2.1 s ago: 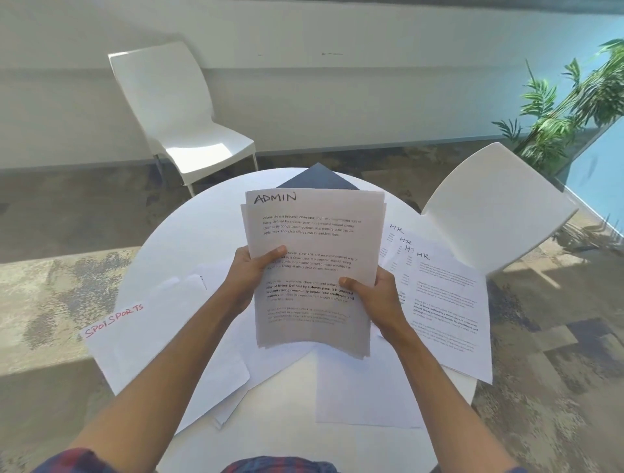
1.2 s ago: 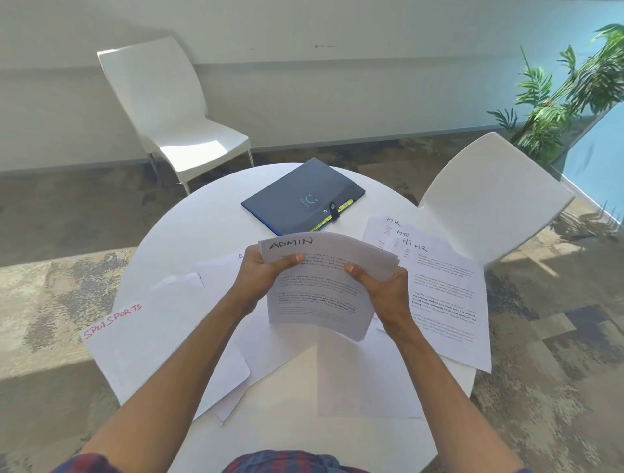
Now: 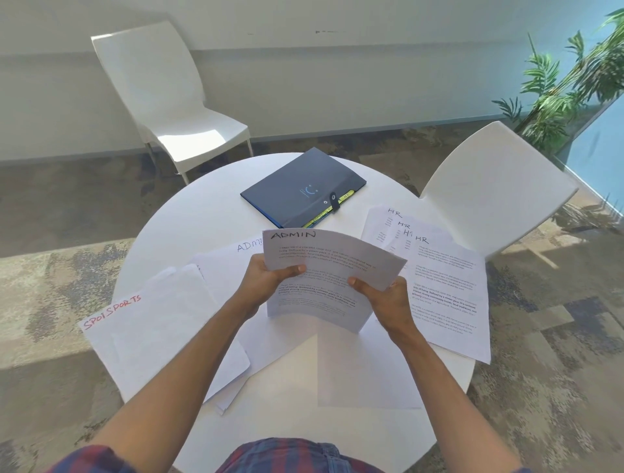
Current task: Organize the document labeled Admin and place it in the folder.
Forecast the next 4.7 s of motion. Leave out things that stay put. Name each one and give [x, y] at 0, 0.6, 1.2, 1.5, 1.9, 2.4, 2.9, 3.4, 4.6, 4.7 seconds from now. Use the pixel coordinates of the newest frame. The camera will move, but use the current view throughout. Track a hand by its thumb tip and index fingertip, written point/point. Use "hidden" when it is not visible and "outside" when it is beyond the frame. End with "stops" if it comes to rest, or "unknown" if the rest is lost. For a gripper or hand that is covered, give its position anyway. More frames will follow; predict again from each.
printed paper stack labeled ADMIN: [325, 280] [324, 276] [319, 271] [336, 258] [329, 266] [364, 252] [384, 246] [378, 251] stops
dark blue expanding folder: [303, 190] [303, 190] [303, 190] [303, 190] [303, 190] [303, 190] [303, 190] [311, 183] stops
left hand: [304, 266]/[304, 250] [305, 261]/[303, 246] [300, 244]/[298, 240] [300, 255]/[304, 259] [299, 264]/[303, 265] [303, 227]/[304, 230] [317, 216]/[297, 199] [312, 210]/[320, 191] [301, 196]/[306, 188] [303, 196]/[320, 183]
right hand: [350, 280]/[356, 268] [349, 273]/[355, 267] [350, 271]/[346, 271] [365, 256]/[365, 255] [348, 280]/[348, 271] [377, 264]/[379, 260] [392, 258]/[395, 256] [386, 262]/[388, 260] stops

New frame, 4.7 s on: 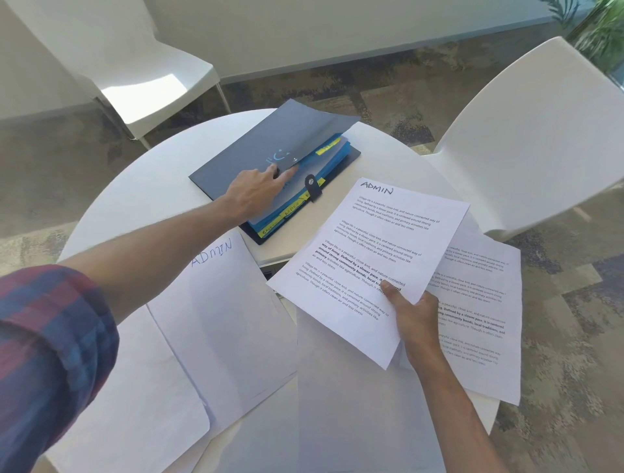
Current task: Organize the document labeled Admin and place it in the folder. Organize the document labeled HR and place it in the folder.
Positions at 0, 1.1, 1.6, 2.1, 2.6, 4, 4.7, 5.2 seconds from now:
printed paper stack labeled ADMIN: [372, 265] [372, 266] [351, 249] [347, 195] [349, 182] [326, 171] hidden hidden
printed paper stack labeled HR: [472, 312] [472, 312] [472, 312] [472, 312] [472, 312] [472, 312] [472, 312] [452, 306]
dark blue expanding folder: [275, 169] [273, 171] [277, 169] [278, 164] [283, 158] [294, 173] [289, 180] [289, 180]
left hand: [271, 184]/[294, 163] [264, 195]/[262, 178] [269, 179]/[305, 158] [266, 175]/[265, 172] [257, 164]/[273, 161] [290, 183]/[297, 178] [316, 253]/[312, 248] [392, 305]/[373, 286]
right hand: [383, 283]/[384, 281] [383, 282]/[385, 279] [367, 265]/[370, 256] [361, 211]/[366, 201] [369, 199]/[374, 190] [310, 184]/[313, 193] [356, 277]/[354, 273] [468, 324]/[502, 312]

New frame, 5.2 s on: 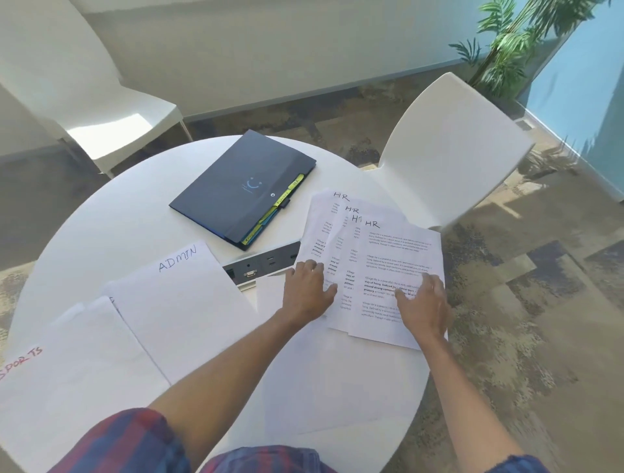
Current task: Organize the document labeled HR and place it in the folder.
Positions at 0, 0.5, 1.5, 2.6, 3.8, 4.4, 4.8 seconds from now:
printed paper stack labeled HR: [385, 279] [390, 276] [380, 267] [385, 277] [323, 266] [314, 355] [315, 374]
left hand: [334, 282]/[320, 270] [355, 292]/[325, 265] [341, 265]/[325, 251] [333, 267]/[327, 262] [281, 265]/[285, 249] [291, 277]/[291, 260] [295, 286]/[294, 268]
right hand: [399, 291]/[424, 279] [417, 297]/[431, 296] [400, 288]/[410, 285] [431, 300]/[425, 300] [358, 259]/[355, 255] [347, 293]/[359, 283] [352, 310]/[361, 291]

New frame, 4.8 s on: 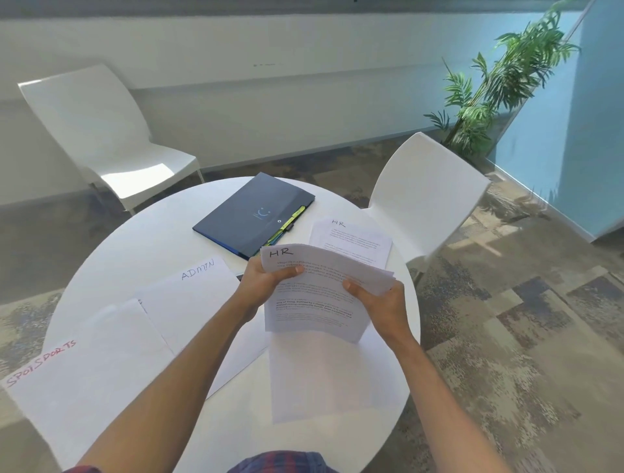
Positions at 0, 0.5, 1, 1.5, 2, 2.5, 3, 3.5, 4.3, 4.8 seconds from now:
printed paper stack labeled HR: [320, 294] [319, 295] [332, 291] [345, 292] [381, 285] [394, 290] stops
single printed sheet labeled HR: [351, 244] [351, 244] [351, 244] [351, 244] [351, 244] [345, 256] stops
left hand: [302, 268]/[301, 256] [298, 273]/[296, 260] [308, 278]/[310, 276] [323, 284]/[325, 283] [312, 249]/[312, 253] [329, 268]/[308, 259] [337, 273]/[313, 256] [337, 278]/[314, 256] [343, 279]/[316, 254] [340, 278]/[319, 253]
right hand: [345, 283]/[352, 270] [346, 288]/[348, 282] [359, 285]/[364, 283] [369, 297]/[368, 291] [401, 288]/[403, 290] [415, 293]/[416, 291] stops

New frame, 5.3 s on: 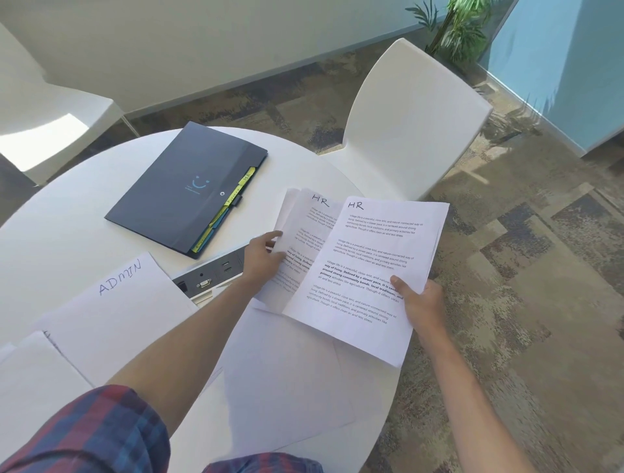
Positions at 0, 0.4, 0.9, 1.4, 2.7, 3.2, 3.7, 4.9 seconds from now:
printed paper stack labeled HR: [367, 276] [358, 282] [356, 285] [353, 274] [249, 329] [242, 356] [252, 358] [257, 293]
single printed sheet labeled HR: [302, 249] [298, 252] [294, 253] [266, 264] hidden hidden hidden hidden
left hand: [281, 253]/[281, 233] [271, 250]/[280, 228] [281, 242]/[283, 254] [272, 239]/[274, 235] [207, 336]/[214, 319] [206, 335]/[205, 316] [222, 347]/[220, 322] [216, 328]/[223, 301]
right hand: [392, 278]/[393, 276] [384, 284]/[387, 284] [382, 286]/[384, 286] [377, 278]/[377, 273] [282, 339]/[286, 330] [277, 345]/[288, 328] [285, 361]/[289, 347] [296, 308]/[294, 303]

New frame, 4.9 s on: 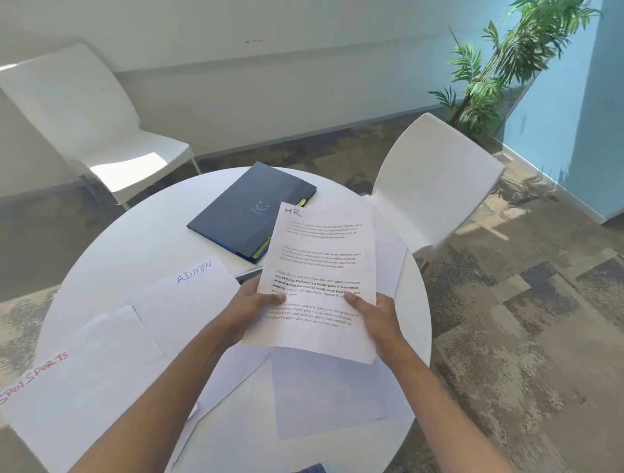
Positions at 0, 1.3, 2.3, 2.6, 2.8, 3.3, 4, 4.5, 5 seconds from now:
printed paper stack labeled HR: [317, 280] [347, 265] [305, 239] [301, 227] [297, 222] [291, 218] [294, 213] [295, 212] hidden
dark blue expanding folder: [249, 210] [255, 209] [253, 206] [255, 208] [257, 208] [263, 209] [274, 214] [273, 216] [268, 210]
left hand: [285, 303]/[291, 283] [273, 235]/[254, 213] [255, 220]/[255, 209] [253, 221]/[261, 208] [254, 215]/[265, 207] [257, 218]/[263, 213] [279, 220]/[280, 212] [281, 223]/[280, 216] [276, 233]/[283, 227]
right hand: [346, 296]/[344, 294] [361, 271]/[362, 268] [326, 241]/[326, 236] [320, 230]/[320, 225] [316, 225]/[317, 222] [308, 221]/[308, 222] [291, 227]/[294, 219] [284, 223]/[287, 218] [315, 254]/[313, 249]

